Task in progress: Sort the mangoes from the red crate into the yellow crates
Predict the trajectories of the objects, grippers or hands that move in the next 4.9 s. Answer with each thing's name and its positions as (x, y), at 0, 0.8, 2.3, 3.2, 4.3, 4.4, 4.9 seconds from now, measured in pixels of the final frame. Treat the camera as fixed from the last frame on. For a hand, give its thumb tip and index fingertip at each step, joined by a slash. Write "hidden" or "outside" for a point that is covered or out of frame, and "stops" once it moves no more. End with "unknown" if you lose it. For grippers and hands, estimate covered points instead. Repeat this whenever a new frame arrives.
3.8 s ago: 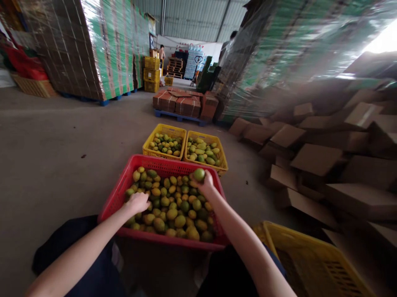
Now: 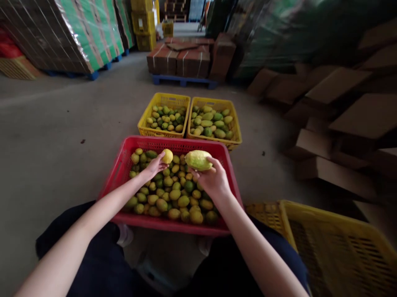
large ridged yellow-green mango: (198, 160) (187, 177) (186, 180) (191, 182) (187, 192) (188, 194) (189, 190)
small round yellow mango: (167, 156) (160, 177) (163, 177) (169, 178) (158, 184) stops
left hand: (163, 154)/(168, 161) (164, 188)/(156, 168) (166, 178)/(164, 171) (164, 178)/(169, 168) (154, 170)/(158, 174) (154, 170)/(158, 174) (156, 172)/(166, 178)
right hand: (207, 157)/(202, 155) (182, 187)/(192, 167) (178, 183)/(185, 172) (190, 191)/(194, 174) (191, 178)/(185, 183) stops

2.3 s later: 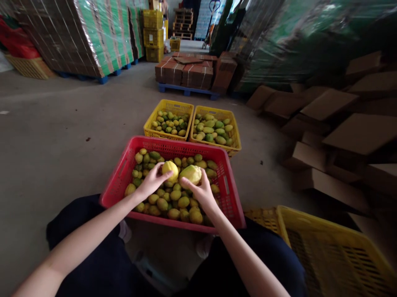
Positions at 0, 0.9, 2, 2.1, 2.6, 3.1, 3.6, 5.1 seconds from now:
large ridged yellow-green mango: (190, 176) (196, 176) (190, 188) (191, 189) (192, 187) (192, 186) stops
small round yellow mango: (170, 172) (176, 172) (164, 179) (165, 177) (165, 178) (168, 178) (175, 179) (166, 179)
left hand: (173, 172)/(171, 167) (172, 171)/(176, 163) (161, 166)/(164, 169) (160, 166)/(164, 170) (163, 168)/(171, 174) (165, 170)/(173, 175) (173, 171)/(177, 175) (166, 168)/(170, 170)
right hand: (184, 177)/(190, 169) (196, 184)/(198, 170) (195, 175)/(190, 179) (195, 175)/(190, 180) (196, 176)/(189, 178) (195, 175)/(187, 178) (195, 173)/(189, 177) (198, 169)/(187, 172)

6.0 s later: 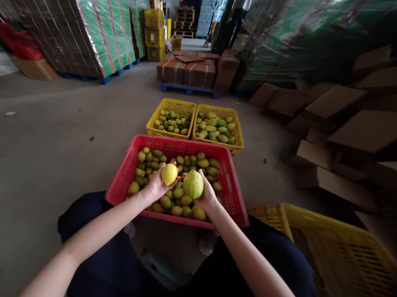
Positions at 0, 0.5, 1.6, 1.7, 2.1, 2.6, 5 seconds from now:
large ridged yellow-green mango: (193, 184) (195, 177) (195, 176) (194, 177) (195, 178) (198, 176) (236, 142)
small round yellow mango: (169, 174) (170, 175) (177, 169) (177, 168) (170, 173) (156, 156) hidden
left hand: (165, 165)/(174, 163) (166, 168)/(175, 171) (174, 166)/(178, 158) (172, 163)/(177, 159) (167, 158)/(176, 165) (155, 148)/(159, 146) (145, 201)/(144, 198)
right hand: (198, 170)/(188, 173) (199, 169)/(189, 171) (196, 174)/(194, 167) (198, 172)/(193, 168) (200, 169)/(194, 170) (207, 166)/(199, 169) (227, 165)/(226, 163)

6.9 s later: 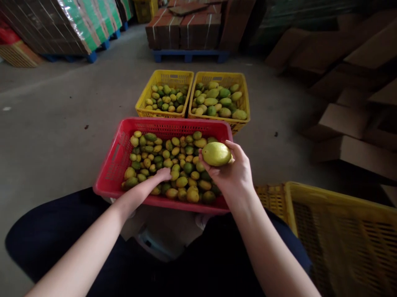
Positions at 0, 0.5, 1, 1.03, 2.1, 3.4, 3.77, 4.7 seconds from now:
large smooth green mango: (216, 153) (229, 150) (215, 144) (214, 145) (168, 161) (178, 167) (176, 170) (166, 166)
small pointed yellow-green mango: hidden hidden (181, 159) (181, 159) (148, 163) (147, 162) (150, 163) (155, 174)
right hand: (224, 142)/(222, 143) (240, 143)/(238, 141) (223, 137)/(223, 136) (221, 137)/(222, 136) (165, 169)/(170, 150) (181, 151)/(175, 158) (177, 157)/(177, 161) (156, 171)/(164, 154)

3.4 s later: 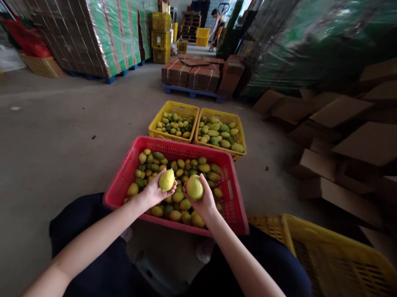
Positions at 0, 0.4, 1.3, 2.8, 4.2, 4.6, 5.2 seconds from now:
large smooth green mango: (195, 187) (193, 190) (184, 185) (170, 177) hidden (184, 188) (197, 181)
small pointed yellow-green mango: (166, 180) (169, 181) (173, 192) (185, 186) (179, 176) (179, 173) (180, 178)
left hand: (166, 169)/(173, 176) (171, 170)/(176, 176) (174, 181)/(178, 179) (164, 164)/(174, 170) unknown
right hand: (199, 174)/(192, 179) (195, 178)/(193, 182) (176, 189)/(182, 174) (182, 191)/(186, 177) (180, 185)/(176, 176) (176, 195)/(185, 176) (192, 186)/(203, 172)

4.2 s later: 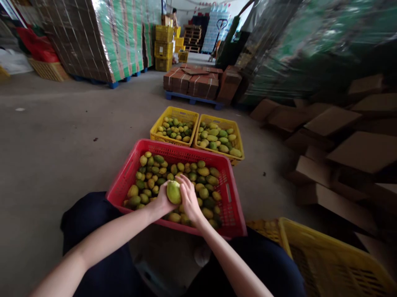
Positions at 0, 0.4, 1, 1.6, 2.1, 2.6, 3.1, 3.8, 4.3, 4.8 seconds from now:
large smooth green mango: hidden (184, 188) (197, 182) (193, 184) (199, 188) (203, 189) (202, 192) (188, 201) hidden hidden
small pointed yellow-green mango: (179, 177) (179, 174) (181, 177) (180, 174) (172, 177) (173, 195) hidden hidden hidden hidden
right hand: (180, 185)/(177, 177) (176, 194)/(186, 177) (192, 187)/(202, 173) (199, 176)/(190, 180) (203, 176)/(197, 179) (205, 179)/(201, 175) (205, 182)/(201, 179) (191, 191)/(191, 193) (226, 167)/(222, 166) (168, 189)/(167, 189)

